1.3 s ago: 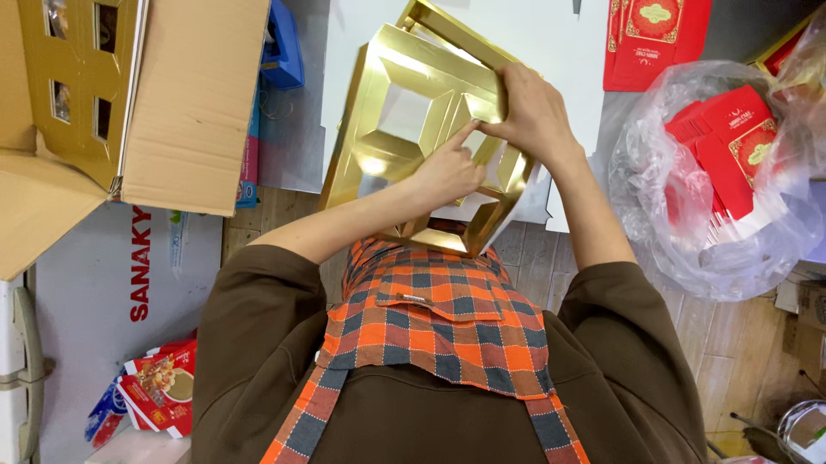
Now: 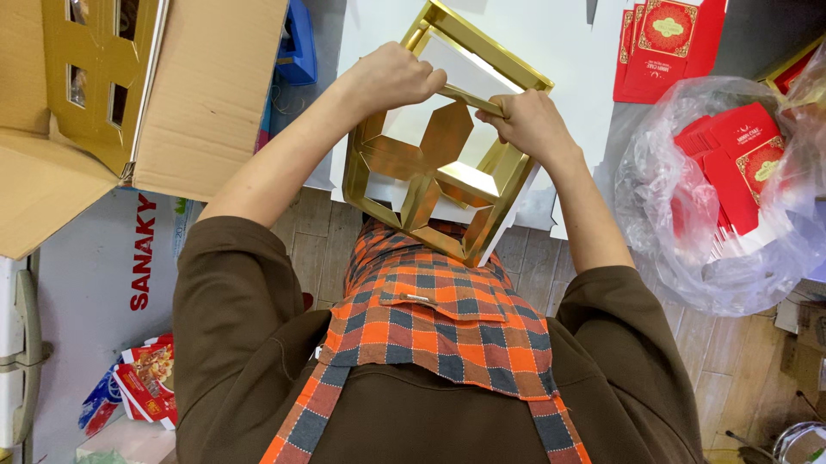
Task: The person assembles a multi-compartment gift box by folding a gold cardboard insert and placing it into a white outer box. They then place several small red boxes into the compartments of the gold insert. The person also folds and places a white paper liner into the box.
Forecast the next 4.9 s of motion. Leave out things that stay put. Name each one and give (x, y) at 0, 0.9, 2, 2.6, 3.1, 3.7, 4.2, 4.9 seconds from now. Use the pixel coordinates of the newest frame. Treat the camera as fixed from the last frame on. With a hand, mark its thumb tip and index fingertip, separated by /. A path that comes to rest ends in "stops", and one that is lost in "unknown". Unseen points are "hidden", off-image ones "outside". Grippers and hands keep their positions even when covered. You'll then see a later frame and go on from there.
gold four-compartment cardboard insert: (436, 168) (388, 144) (414, 98) (419, 148) (473, 91) (454, 94) (467, 133) (462, 116)
left hand: (425, 79)/(421, 75) (404, 45)/(409, 39) (459, 103)/(440, 106) (462, 155)/(454, 157) (463, 157)/(428, 119) (426, 124)/(428, 118) (422, 145)/(422, 149) (469, 118)/(442, 114)
right hand: (479, 114)/(490, 121) (461, 158)/(477, 146) (475, 138)/(495, 101) (496, 115)/(498, 112) (547, 111)/(549, 97) (520, 116)/(535, 99) (482, 144)/(485, 117) (459, 154)/(468, 148)

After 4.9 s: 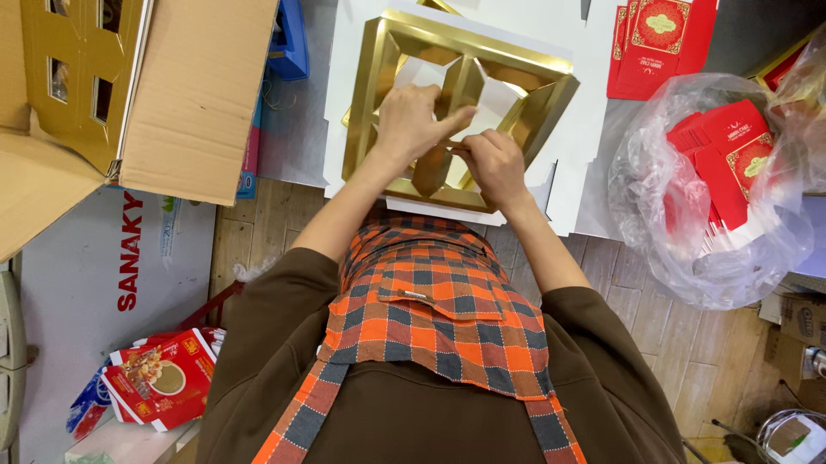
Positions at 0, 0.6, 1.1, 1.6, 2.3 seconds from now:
gold four-compartment cardboard insert: (457, 113) (456, 112) (450, 117) (451, 112) (464, 135)
left hand: (465, 116)/(437, 111) (443, 102)/(435, 62) (391, 104)/(368, 84) (395, 69)/(386, 68) (420, 120)/(388, 53)
right hand: (454, 152)/(464, 146) (460, 137)/(480, 108) (448, 156)/(454, 125) (501, 87)/(537, 49) (487, 56)/(508, 72)

